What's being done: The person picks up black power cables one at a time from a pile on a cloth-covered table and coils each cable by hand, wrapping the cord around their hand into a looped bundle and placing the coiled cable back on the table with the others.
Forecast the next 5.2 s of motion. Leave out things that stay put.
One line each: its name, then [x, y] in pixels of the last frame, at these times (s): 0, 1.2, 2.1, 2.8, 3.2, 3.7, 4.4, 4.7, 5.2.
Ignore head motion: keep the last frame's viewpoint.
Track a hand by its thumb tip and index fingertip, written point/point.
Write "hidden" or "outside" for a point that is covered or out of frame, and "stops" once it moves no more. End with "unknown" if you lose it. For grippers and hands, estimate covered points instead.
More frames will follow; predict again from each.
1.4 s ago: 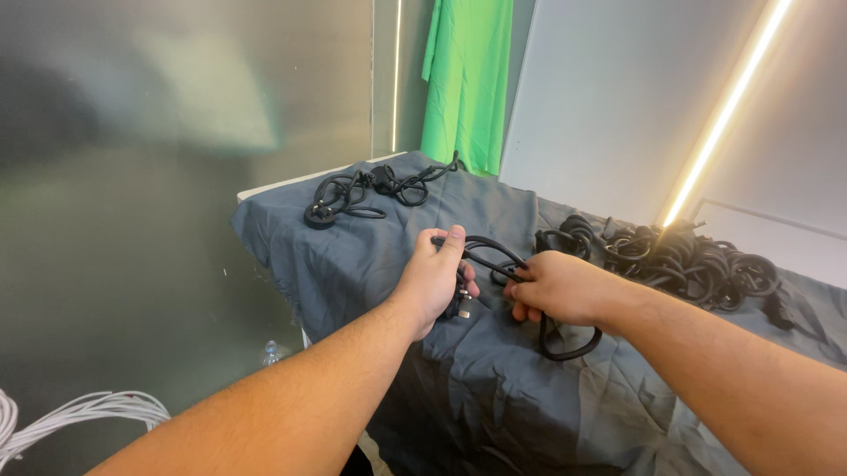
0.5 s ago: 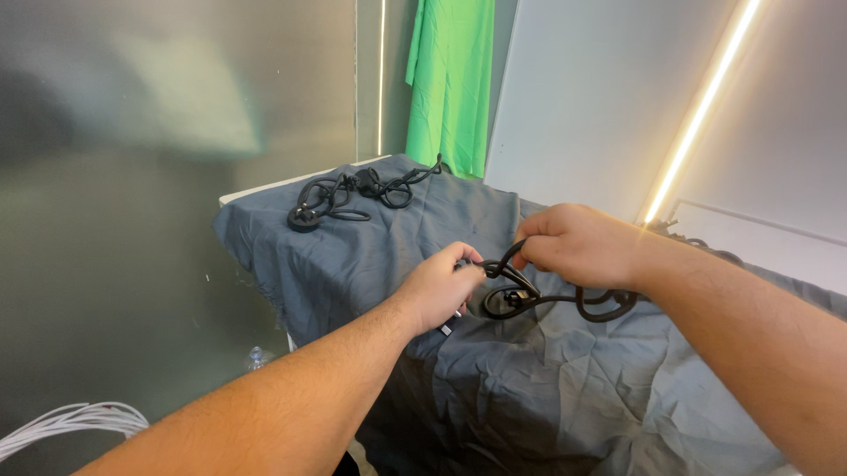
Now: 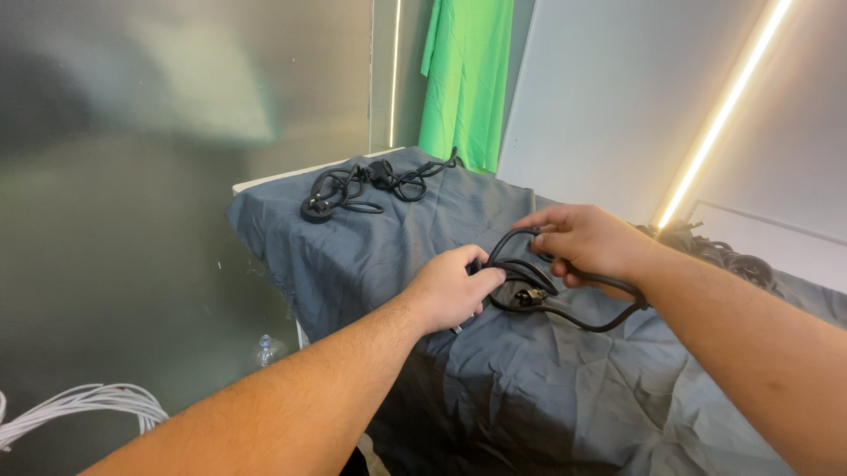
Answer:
black power cable: [513, 278] [500, 277] [488, 278] [483, 275] [495, 293] [498, 275] [491, 268] [496, 266] [523, 274]
left hand: [501, 277]/[491, 278] [495, 272]/[489, 263] [484, 246]/[492, 259] [465, 233]/[473, 244] [512, 281]/[481, 262] [506, 267]/[504, 278] [475, 239]/[479, 250] [495, 256]/[486, 261] [513, 282]/[497, 281]
right hand: [535, 241]/[518, 236] [531, 266]/[528, 265] [525, 281]/[519, 277] [525, 250]/[522, 242] [487, 259]/[475, 243] [527, 235]/[507, 228] [562, 300]/[539, 296] [541, 260]/[532, 250] [545, 237]/[523, 221]

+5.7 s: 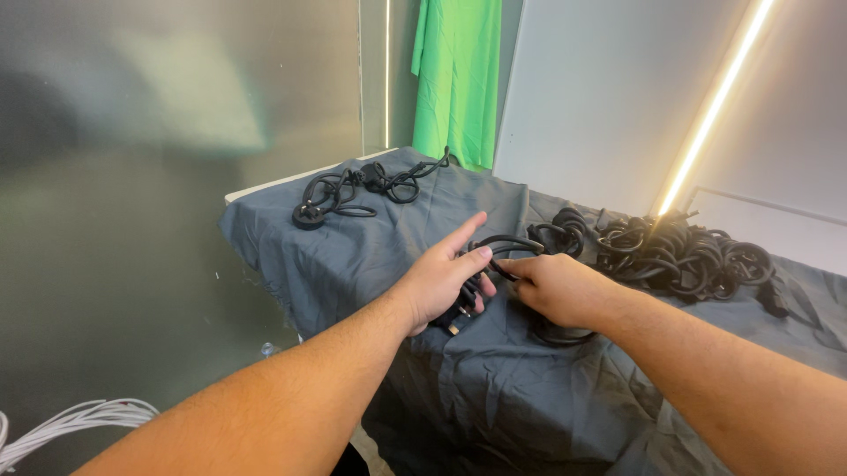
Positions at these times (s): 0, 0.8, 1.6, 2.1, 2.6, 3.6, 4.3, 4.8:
black power cable: [484, 268] [492, 264] [496, 271] [482, 274] [477, 259] [492, 267] [487, 264] [507, 266]
left hand: [488, 250]/[493, 222] [503, 283]/[494, 266] [492, 248]/[499, 272] [478, 239]/[484, 215] [471, 232]/[475, 232] [500, 253]/[505, 265] [488, 242]/[489, 240] [538, 296]/[504, 270]
right hand: [521, 284]/[497, 263] [518, 253]/[507, 242] [530, 253]/[493, 245] [524, 298]/[499, 276] [536, 244]/[523, 231] [529, 242]/[515, 242] [544, 304]/[538, 290] [520, 220]/[524, 217]

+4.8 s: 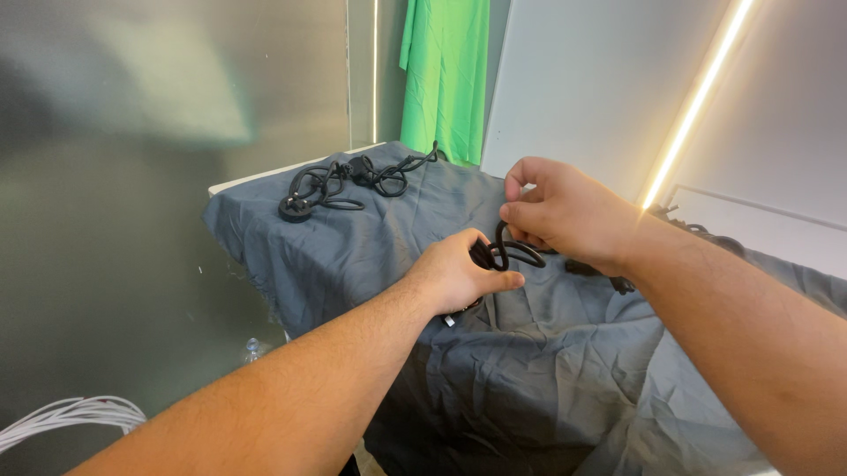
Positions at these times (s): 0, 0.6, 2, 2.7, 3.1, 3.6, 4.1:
black power cable: [492, 257] [472, 265] [514, 235] [493, 255] [490, 255] [511, 219] [607, 220]
left hand: [522, 287]/[489, 261] [489, 236]/[482, 236] [458, 221]/[459, 226] [489, 255]/[487, 259] [469, 239]/[470, 247] [492, 261]/[498, 251] [543, 272]/[527, 236]
right hand: [505, 211]/[509, 207] [499, 247]/[487, 247] [565, 234]/[556, 243] [503, 266]/[497, 258] [492, 295]/[483, 269] [505, 273]/[516, 234] [552, 243]/[593, 196]

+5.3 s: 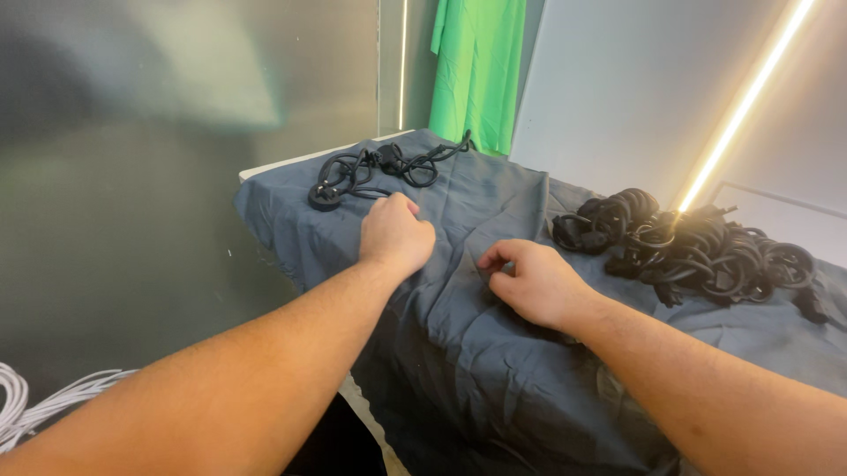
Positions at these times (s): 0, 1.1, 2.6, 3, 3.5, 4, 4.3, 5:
black power cable: [344, 178] [328, 187] [338, 176] [393, 183] [478, 219] [466, 253] [484, 242] [476, 247]
left hand: [421, 222]/[410, 210] [338, 236]/[328, 200] [315, 191]/[309, 189] [380, 203]/[377, 201] [428, 210]/[440, 215] [410, 220]/[411, 221] [475, 236]/[454, 212] [478, 250]/[453, 227]
right hand: [496, 281]/[485, 265] [473, 304]/[459, 278] [474, 302]/[461, 279] [494, 257]/[494, 237] [506, 270]/[533, 263] [505, 283]/[518, 268] [520, 269]/[538, 265] [553, 271]/[527, 260]

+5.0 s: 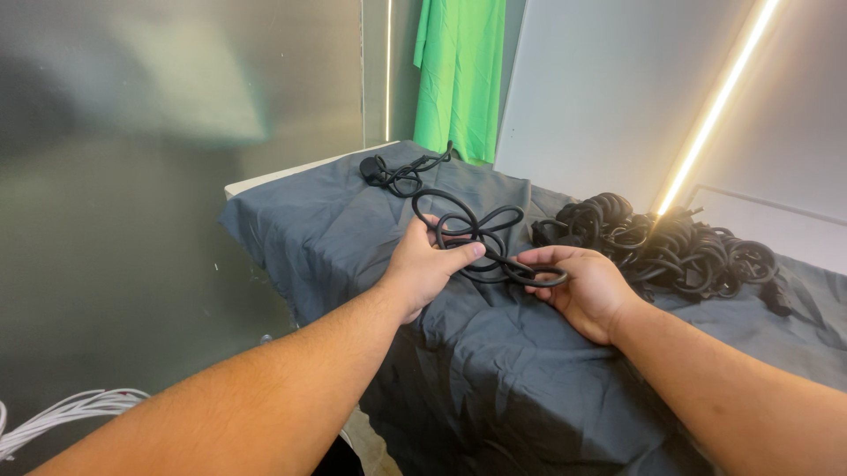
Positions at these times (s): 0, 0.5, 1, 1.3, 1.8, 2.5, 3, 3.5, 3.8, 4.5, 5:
black power cable: [474, 241] [467, 232] [474, 222] [481, 223] [487, 236] [481, 238] [478, 236] [491, 240] [499, 240] [495, 240] [492, 236]
left hand: [477, 247]/[452, 226] [462, 228]/[440, 225] [472, 235]/[458, 236] [478, 241]/[465, 233] [485, 254]/[473, 253] [481, 263]/[471, 249] [467, 259]/[464, 241] [486, 271]/[481, 248] [491, 286]/[479, 242] [488, 285]/[479, 249] [486, 272]/[480, 242]
right hand: [551, 267]/[526, 258] [516, 262]/[506, 257] [523, 288]/[526, 227] [541, 256]/[532, 246] [553, 239]/[536, 240] [513, 265]/[493, 257] [492, 276]/[493, 245] [500, 280]/[496, 251] [499, 272]/[496, 268] [497, 269]/[492, 261] [529, 263]/[508, 237]

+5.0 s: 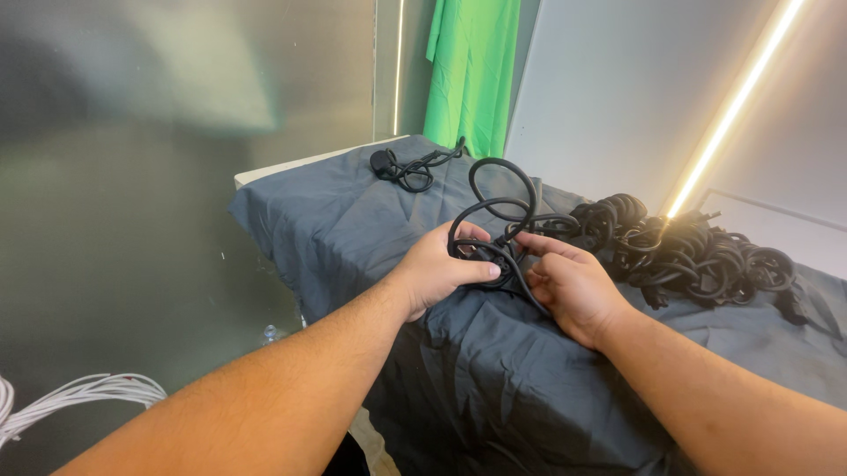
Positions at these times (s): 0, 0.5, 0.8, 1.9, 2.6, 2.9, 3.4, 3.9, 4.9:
black power cable: [500, 237] [501, 240] [495, 238] [492, 239] [491, 241] [482, 240] [481, 244] [476, 231] [491, 253]
left hand: [494, 273]/[488, 243] [494, 272]/[486, 246] [490, 263]/[478, 241] [481, 246]/[467, 239] [463, 223]/[475, 236] [450, 221]/[463, 230] [451, 215]/[464, 227] [463, 219]/[468, 226] [452, 221]/[479, 239]
right hand: [537, 266]/[516, 238] [528, 267]/[541, 242] [527, 265]/[531, 245] [567, 254]/[558, 234] [553, 247]/[557, 233] [548, 254]/[559, 236] [536, 249]/[525, 248] [565, 249]/[583, 215] [547, 229]/[524, 214]

